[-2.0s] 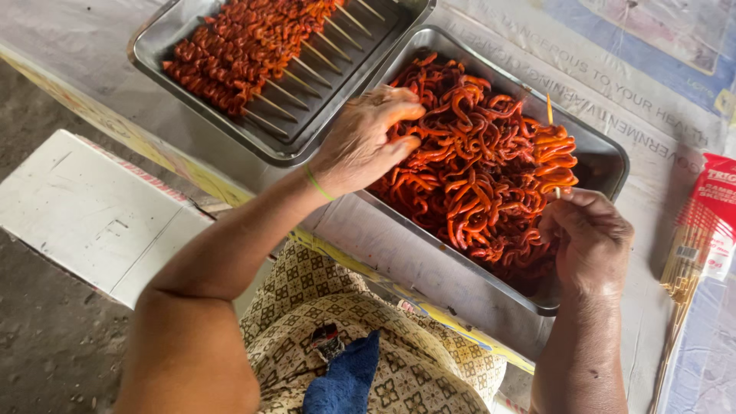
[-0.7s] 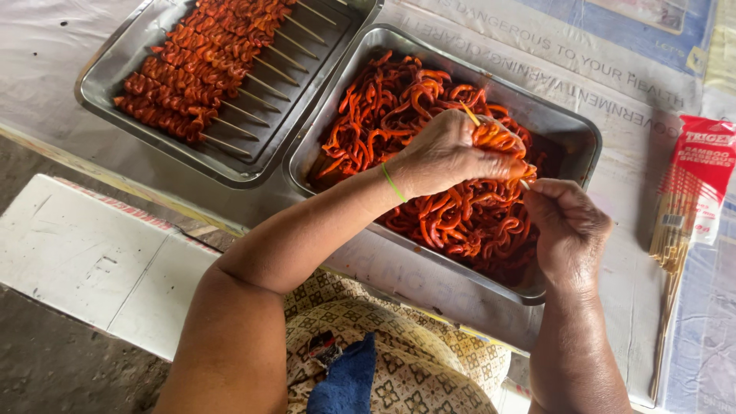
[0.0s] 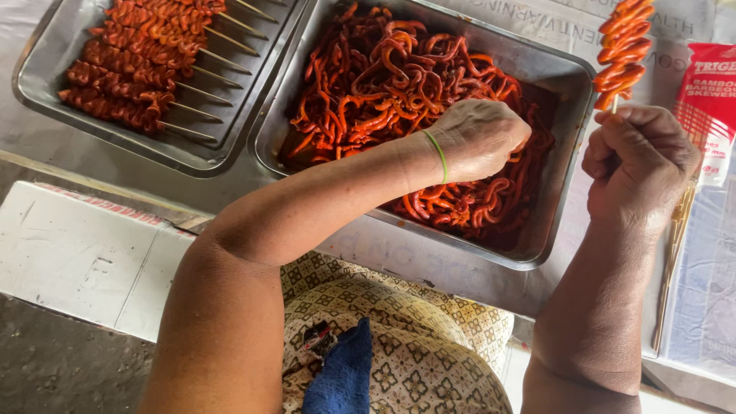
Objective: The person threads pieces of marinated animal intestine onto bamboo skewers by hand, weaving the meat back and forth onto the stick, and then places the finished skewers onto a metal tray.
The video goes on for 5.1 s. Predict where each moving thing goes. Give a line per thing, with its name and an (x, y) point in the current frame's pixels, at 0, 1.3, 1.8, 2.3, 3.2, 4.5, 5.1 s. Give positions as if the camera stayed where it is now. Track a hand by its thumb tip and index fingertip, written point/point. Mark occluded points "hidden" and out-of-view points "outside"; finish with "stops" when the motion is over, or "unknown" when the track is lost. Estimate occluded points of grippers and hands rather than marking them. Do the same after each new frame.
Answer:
bamboo skewer with woven intestine: (622, 55) (644, 44) (628, 45) (623, 49) (642, 45) (577, 79) (513, 103)
long strand of marinated intestine: hidden hidden (411, 49) (412, 28) hidden (495, 68) (459, 52)
right hand: (614, 117)/(621, 114) (625, 117)/(634, 114) (620, 124)/(624, 124) (616, 121)/(620, 116) (624, 120)/(630, 118) (590, 138)/(589, 132) (548, 147)/(546, 142)

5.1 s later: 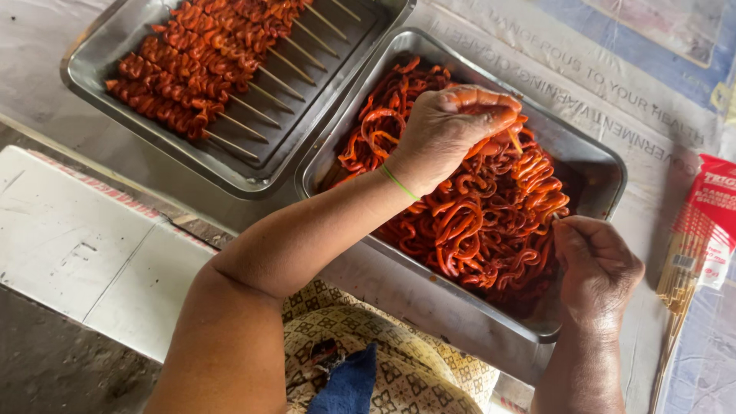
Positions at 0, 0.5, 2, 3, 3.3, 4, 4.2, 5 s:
bamboo skewer with woven intestine: (537, 181) (535, 181) (549, 185) (562, 175) (547, 178) (542, 177) (537, 176) (550, 182)
long strand of marinated intestine: (503, 131) (503, 136) (512, 140) (524, 150) (509, 142) (512, 142) (519, 146) (513, 137)
left hand: (506, 111)/(516, 108) (509, 119)/(518, 117) (504, 127)/(516, 122) (513, 150)/(520, 146) (506, 128)/(513, 128) (507, 131)/(514, 126) (517, 141)/(523, 137) (510, 134)/(516, 126)
right hand: (564, 228)/(563, 223) (558, 228)/(558, 224) (571, 225)/(581, 224) (583, 224)/(584, 221) (581, 228)/(585, 226) (569, 227)/(575, 225) (558, 222)/(559, 223) (582, 228)/(583, 224)

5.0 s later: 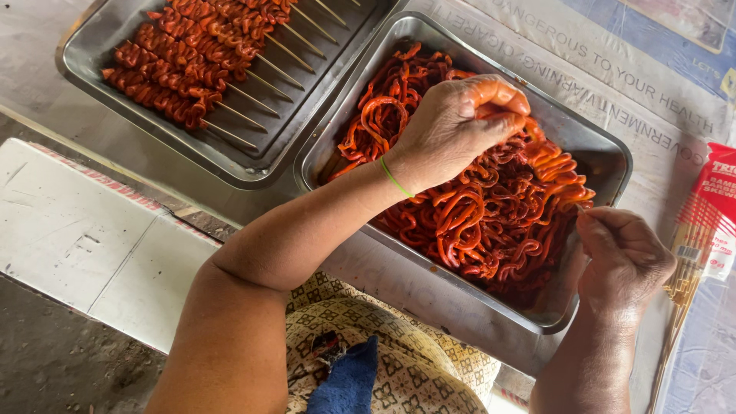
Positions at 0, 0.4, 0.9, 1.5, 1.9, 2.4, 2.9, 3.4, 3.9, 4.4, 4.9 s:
long strand of marinated intestine: (521, 125) (523, 138) (522, 136) (524, 137) (530, 139) (534, 141) (545, 140) (521, 136) (524, 128) (535, 134) (531, 129)
left hand: (518, 122)/(524, 114) (519, 126)/(528, 122) (514, 117)/(523, 113) (514, 121)/(525, 118) (521, 134)/(527, 128) (526, 142)/(537, 127) (527, 141)/(533, 145) (511, 111)/(520, 111) (512, 113)/(522, 106) (534, 135)/(544, 130) (513, 119)/(521, 116)
right hand: (589, 220)/(590, 215) (589, 222)/(588, 218) (591, 222)/(588, 220) (585, 220)/(585, 216) (575, 220)/(574, 216) (574, 220)/(575, 215) (586, 218)/(589, 212) (575, 224)/(589, 217) (572, 220)/(583, 214) (565, 216)/(573, 209) (588, 217)/(588, 216)

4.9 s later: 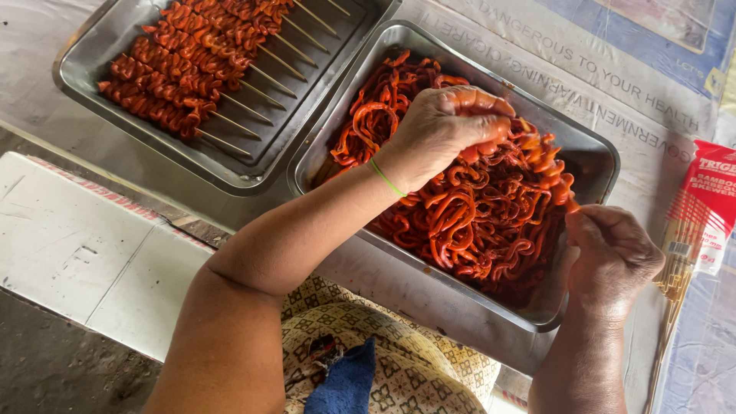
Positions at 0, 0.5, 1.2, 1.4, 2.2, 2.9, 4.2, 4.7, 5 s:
bamboo skewer with woven intestine: (546, 168) (538, 167) (539, 165) (571, 163) (542, 166) (538, 173) (552, 174) (542, 180) (541, 173)
long strand of marinated intestine: (519, 131) (514, 130) (521, 138) (543, 137) (519, 135) (523, 144) (524, 117) (514, 152) (512, 139)
left hand: (501, 122)/(509, 118) (499, 111)/(507, 106) (515, 137)/(524, 131) (508, 135)/(517, 133) (497, 118)/(506, 115) (526, 155)/(531, 141) (481, 90)/(487, 89) (493, 179)/(528, 142) (499, 134)/(511, 111)
right hand: (578, 216)/(578, 215) (567, 216)/(574, 215) (564, 216)/(571, 211) (587, 216)/(586, 214) (573, 221)/(583, 217) (562, 220)/(570, 213) (583, 221)/(580, 215) (577, 222)/(574, 220) (583, 221)/(582, 218)

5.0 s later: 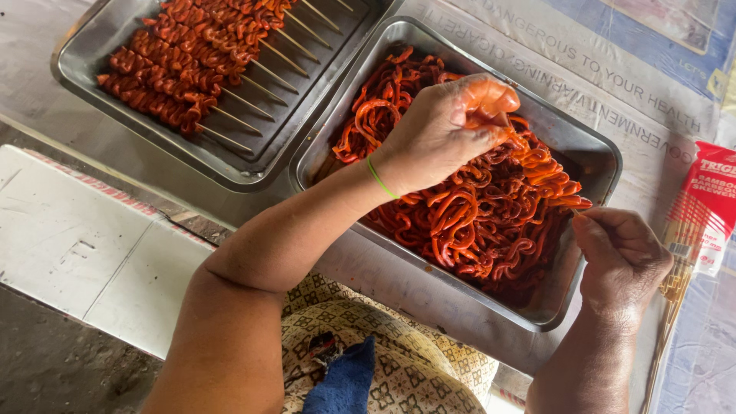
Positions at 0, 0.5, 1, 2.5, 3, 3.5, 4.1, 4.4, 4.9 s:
bamboo skewer with woven intestine: (544, 173) (542, 174) (539, 172) (530, 165) (531, 165) (525, 170) (526, 174) (524, 172) (526, 180)
left hand: (503, 133)/(516, 110) (502, 122)/(511, 120) (505, 121)/(515, 120) (542, 199)/(552, 178) (538, 182)/(548, 164) (539, 179)/(541, 165) (536, 170)/(517, 163) (528, 179)/(511, 168) (539, 159)/(534, 155)
right hand: (586, 221)/(585, 218) (584, 222)/(582, 219) (571, 221)/(573, 216) (544, 229)/(542, 221) (543, 230)/(545, 224) (542, 229)/(544, 223) (545, 231)/(547, 224) stops

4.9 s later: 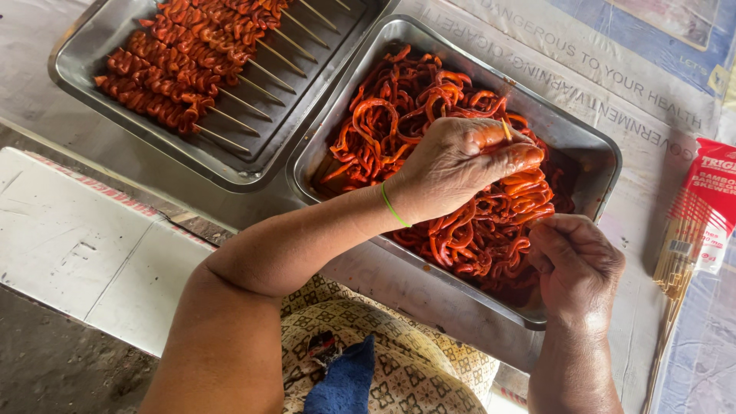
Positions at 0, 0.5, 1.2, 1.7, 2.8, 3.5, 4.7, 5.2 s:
bamboo skewer with woven intestine: (523, 176) (515, 168) (520, 166) (530, 169) (545, 171) (540, 174) (549, 169) (543, 168)
long strand of marinated intestine: (514, 147) (504, 144) (513, 145) (521, 145) (520, 136) (523, 143) (527, 135) (531, 138)
left hand: (536, 154)/(532, 150) (527, 187)/(520, 170) (542, 194)/(535, 186) (524, 185)/(529, 173) (503, 117)/(510, 110) (519, 150)/(519, 140) (506, 116)/(515, 110) (522, 130)/(534, 127)
right hand: (545, 228)/(545, 221) (542, 223)/(548, 217) (540, 224)/(539, 218) (553, 224)/(552, 216) (575, 219)/(585, 218) (561, 222)/(573, 216) (574, 219)/(585, 214) (563, 217)/(573, 209)

